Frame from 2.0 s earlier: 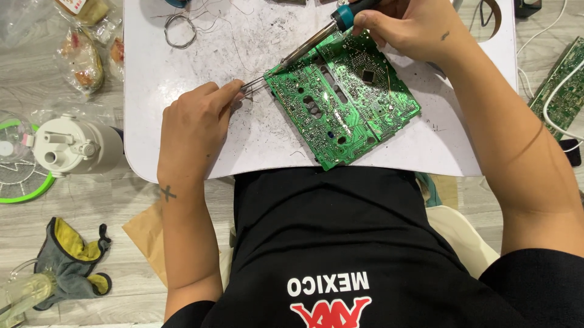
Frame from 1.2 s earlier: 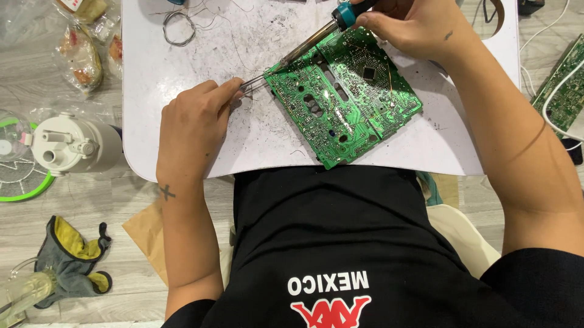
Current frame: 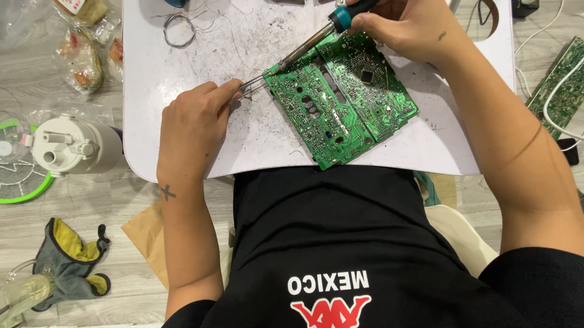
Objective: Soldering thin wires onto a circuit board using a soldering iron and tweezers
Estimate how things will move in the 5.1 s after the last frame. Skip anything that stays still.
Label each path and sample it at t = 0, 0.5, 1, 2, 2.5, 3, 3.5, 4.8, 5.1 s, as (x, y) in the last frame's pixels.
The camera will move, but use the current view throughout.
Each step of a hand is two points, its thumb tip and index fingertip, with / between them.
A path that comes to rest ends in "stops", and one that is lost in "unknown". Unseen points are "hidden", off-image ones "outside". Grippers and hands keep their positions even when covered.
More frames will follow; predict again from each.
right hand: (355, 23)/(353, 10) (354, 23)/(353, 13) (355, 22)/(356, 14) (354, 24)/(356, 20) (354, 25)/(351, 13) (352, 26)/(353, 17) (352, 27)/(353, 15) (352, 27)/(354, 23) (351, 27)/(353, 21)

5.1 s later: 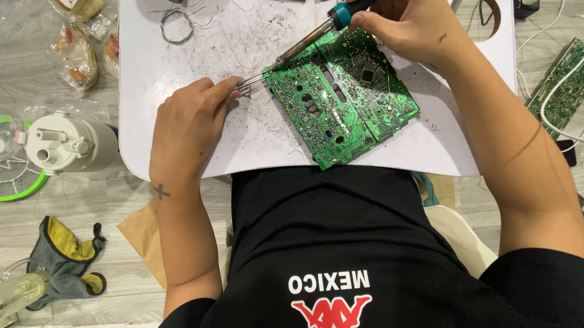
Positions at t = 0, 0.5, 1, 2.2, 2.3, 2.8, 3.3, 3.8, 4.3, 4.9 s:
right hand: (353, 23)/(356, 16) (352, 23)/(357, 18) (356, 20)/(360, 15) (355, 21)/(358, 17) (356, 20)/(358, 16) (357, 22)/(362, 16) (359, 21)/(360, 17) (363, 17)/(368, 20) (362, 15)/(368, 20) (363, 12)/(372, 20)

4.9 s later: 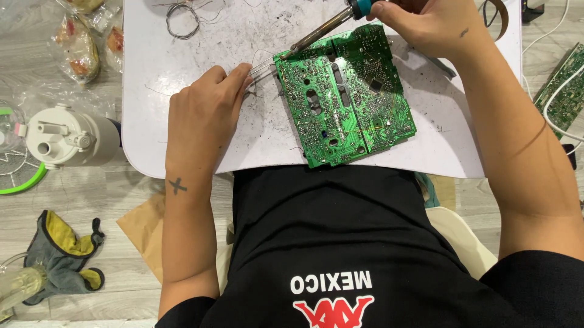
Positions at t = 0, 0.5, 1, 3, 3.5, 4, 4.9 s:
left hand: (246, 79)/(243, 65) (248, 80)/(244, 65) (244, 80)/(242, 63) (241, 83)/(255, 54) stops
right hand: (375, 7)/(383, 16) (374, 8)/(377, 13) (374, 7)/(373, 14) outside/(377, 6) stops

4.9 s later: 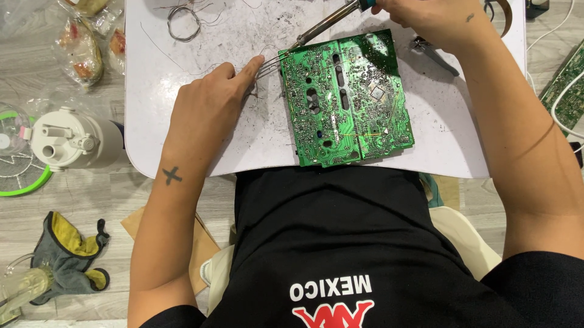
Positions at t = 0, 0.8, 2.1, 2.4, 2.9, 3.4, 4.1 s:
right hand: (378, 2)/(378, 5) (375, 3)/(373, 13) outside/(377, 0) outside/(390, 2) outside/(390, 0) outside/(389, 0) outside/(384, 7)

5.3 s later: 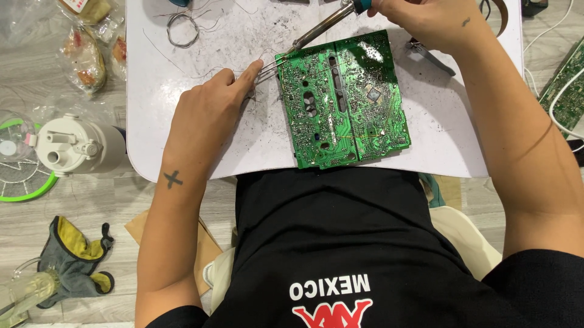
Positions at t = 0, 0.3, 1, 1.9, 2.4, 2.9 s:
soldering iron with teal and black handle: (357, 5) (357, 3) outside outside outside outside
right hand: outside/(373, 10) outside/(374, 6) outside outside outside outside

